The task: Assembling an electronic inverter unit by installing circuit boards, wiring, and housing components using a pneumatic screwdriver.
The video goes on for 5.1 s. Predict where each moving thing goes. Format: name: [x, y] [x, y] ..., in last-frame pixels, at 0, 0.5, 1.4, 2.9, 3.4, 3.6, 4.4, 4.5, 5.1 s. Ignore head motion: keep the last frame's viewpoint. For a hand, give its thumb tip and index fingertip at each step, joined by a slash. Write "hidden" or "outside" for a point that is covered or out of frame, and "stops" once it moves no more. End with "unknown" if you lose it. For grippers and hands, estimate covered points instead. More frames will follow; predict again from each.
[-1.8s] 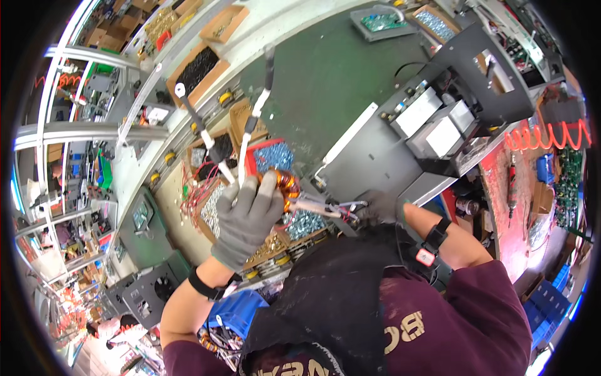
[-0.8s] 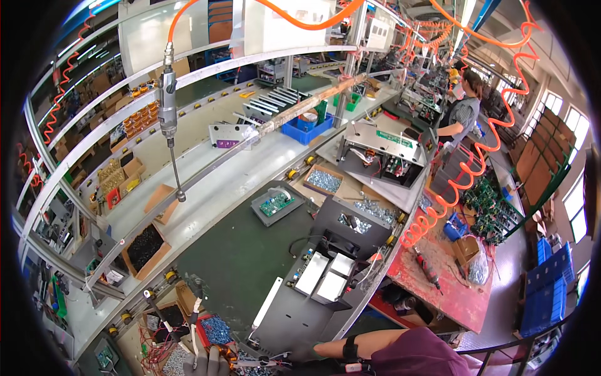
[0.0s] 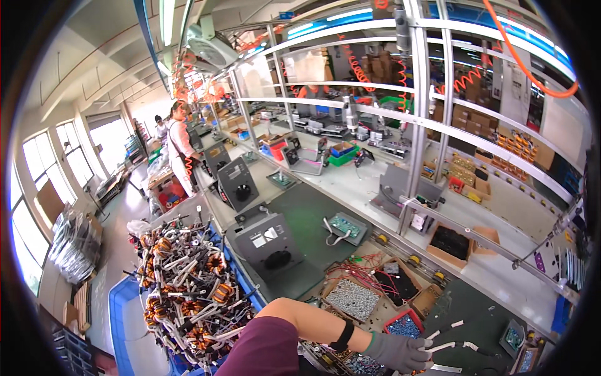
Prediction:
copper toroidal coil with white leads: [422, 364] [420, 367] outside outside outside outside outside stops
left hand: [407, 361]/[417, 361] [411, 362]/[415, 358] [427, 373]/[430, 371] outside outside outside outside stops
right hand: [395, 373]/[393, 371] [402, 370]/[400, 368] outside outside outside outside outside unknown

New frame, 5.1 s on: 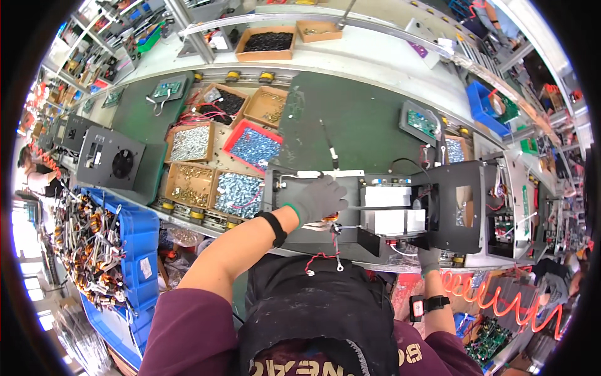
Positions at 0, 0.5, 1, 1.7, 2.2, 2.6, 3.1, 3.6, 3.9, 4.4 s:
copper toroidal coil with white leads: [329, 214] [321, 202] [307, 174] [302, 172] stops
dark gray inverter chassis with circuit board: [376, 209] [371, 210] [350, 175] [341, 170] stops
copper toroidal coil with white leads: hidden hidden [415, 201] [427, 210] [461, 232] [128, 277] [82, 267] stops
left hand: [331, 207]/[336, 205] [327, 193]/[331, 190] [296, 164]/[301, 151] [242, 256]/[238, 248] [239, 270]/[233, 255] [143, 309]/[141, 289] [109, 285]/[100, 278] [285, 306]/[282, 302] [296, 304]/[296, 302] [318, 310]/[320, 302]
right hand: [420, 243]/[423, 235] [435, 209]/[437, 208] [414, 145]/[417, 142] [416, 201]/[419, 190] [472, 197]/[475, 190] [132, 299]/[109, 265] [224, 326]/[222, 316] [249, 358]/[247, 350] [267, 371]/[262, 361] outside/[281, 362]

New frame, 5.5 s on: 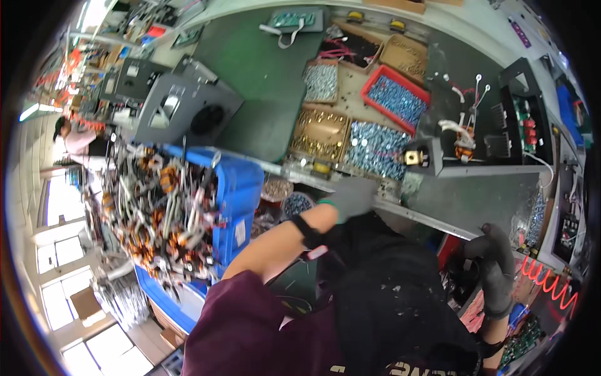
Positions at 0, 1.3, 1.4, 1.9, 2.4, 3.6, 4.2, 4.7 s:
red and black pneumatic screwdriver: hidden [490, 297] [494, 295] [482, 286] [469, 284] [499, 198] [495, 243] [471, 224]
left hand: [380, 203]/[376, 197] [332, 142]/[326, 141] [335, 138]/[328, 136] [349, 89]/[344, 87] [351, 94]/[348, 97] [465, 127]/[473, 134] [448, 78]/[440, 75] [447, 146]/[467, 139]
right hand: [488, 270]/[486, 228] [483, 301]/[487, 293] [489, 297]/[493, 291] [473, 288]/[486, 283] [456, 293]/[473, 282] [461, 221]/[483, 194] [465, 256]/[477, 239] [451, 239]/[466, 227]

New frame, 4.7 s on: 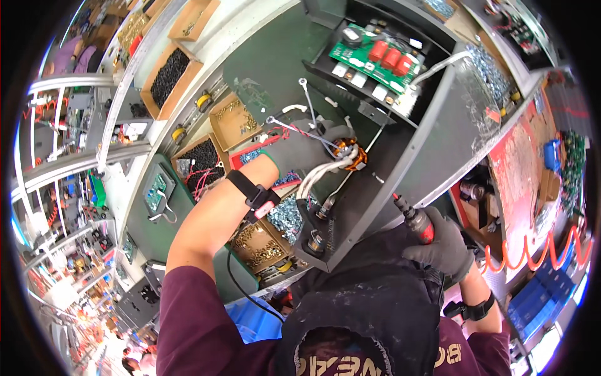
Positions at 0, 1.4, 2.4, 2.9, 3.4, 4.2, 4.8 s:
copper toroidal coil with white leads: [349, 154] [355, 166] stops
red and black pneumatic screwdriver: [418, 224] [431, 215] [378, 278] [409, 279] [429, 263] [430, 264] [425, 260]
left hand: [336, 165]/[346, 133] [356, 170]/[353, 157] [308, 237]/[319, 241] [363, 234]/[365, 228] [401, 219]/[402, 216] [405, 216]/[403, 207] [400, 205]/[400, 202]
right hand: [408, 256]/[421, 214] [422, 230]/[435, 199] [367, 306]/[382, 261] [400, 301]/[409, 260] [425, 287]/[421, 252] [433, 288]/[420, 258] [431, 279]/[414, 258]

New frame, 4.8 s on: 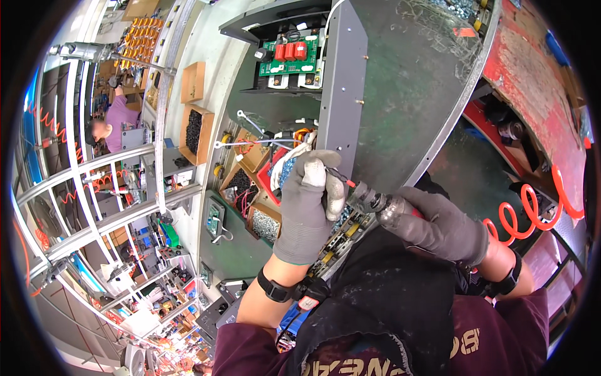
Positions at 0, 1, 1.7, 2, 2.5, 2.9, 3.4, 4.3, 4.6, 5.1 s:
copper toroidal coil with white leads: [305, 140] hidden [315, 154] [318, 152] [322, 146] [293, 153] stops
dark gray inverter chassis with circuit board: [327, 102] [327, 102] [327, 102] [327, 102] [327, 102] [329, 95] [334, 90] [319, 99] [326, 99] [326, 103]
red and black pneumatic screwdriver: [393, 210] [401, 171] [399, 162] [400, 159] [423, 148] [527, 84] hidden hidden hidden hidden
silver pneumatic driver with long socket shaft: [89, 52] [89, 52] [89, 52] [89, 52] [89, 52] [89, 52] [89, 52] outside [349, 39] [345, 46]
left hand: [313, 160]/[335, 159] [306, 146]/[313, 126] [312, 143]/[316, 135] [311, 143]/[317, 134] [307, 147]/[310, 127] [291, 208]/[302, 206] [292, 200]/[312, 195] [286, 195]/[316, 205] [295, 202]/[318, 203] [288, 195]/[314, 204]
right hand: [394, 229]/[390, 212] [401, 201]/[405, 163] [407, 184]/[405, 152] [408, 177]/[408, 150] [430, 161]/[429, 129] [524, 90]/[531, 80] [124, 30]/[128, 14] unknown

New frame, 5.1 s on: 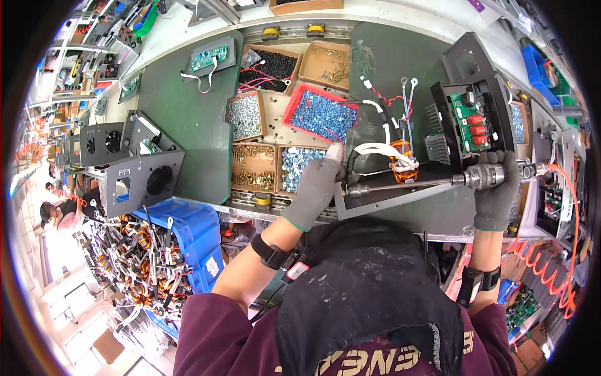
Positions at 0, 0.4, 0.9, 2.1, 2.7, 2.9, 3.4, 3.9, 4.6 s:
dark gray inverter chassis with circuit board: [435, 158] [435, 157] [434, 157] [442, 156] [442, 156] [434, 145] [428, 158] [460, 150] [461, 151]
left hand: [335, 152]/[337, 178] [332, 155]/[339, 175] [339, 151]/[348, 172] [348, 175]/[347, 171] [351, 195]/[345, 196] [339, 189]/[340, 181] [359, 155]/[361, 149] [304, 184]/[312, 177] [319, 135]/[320, 130]

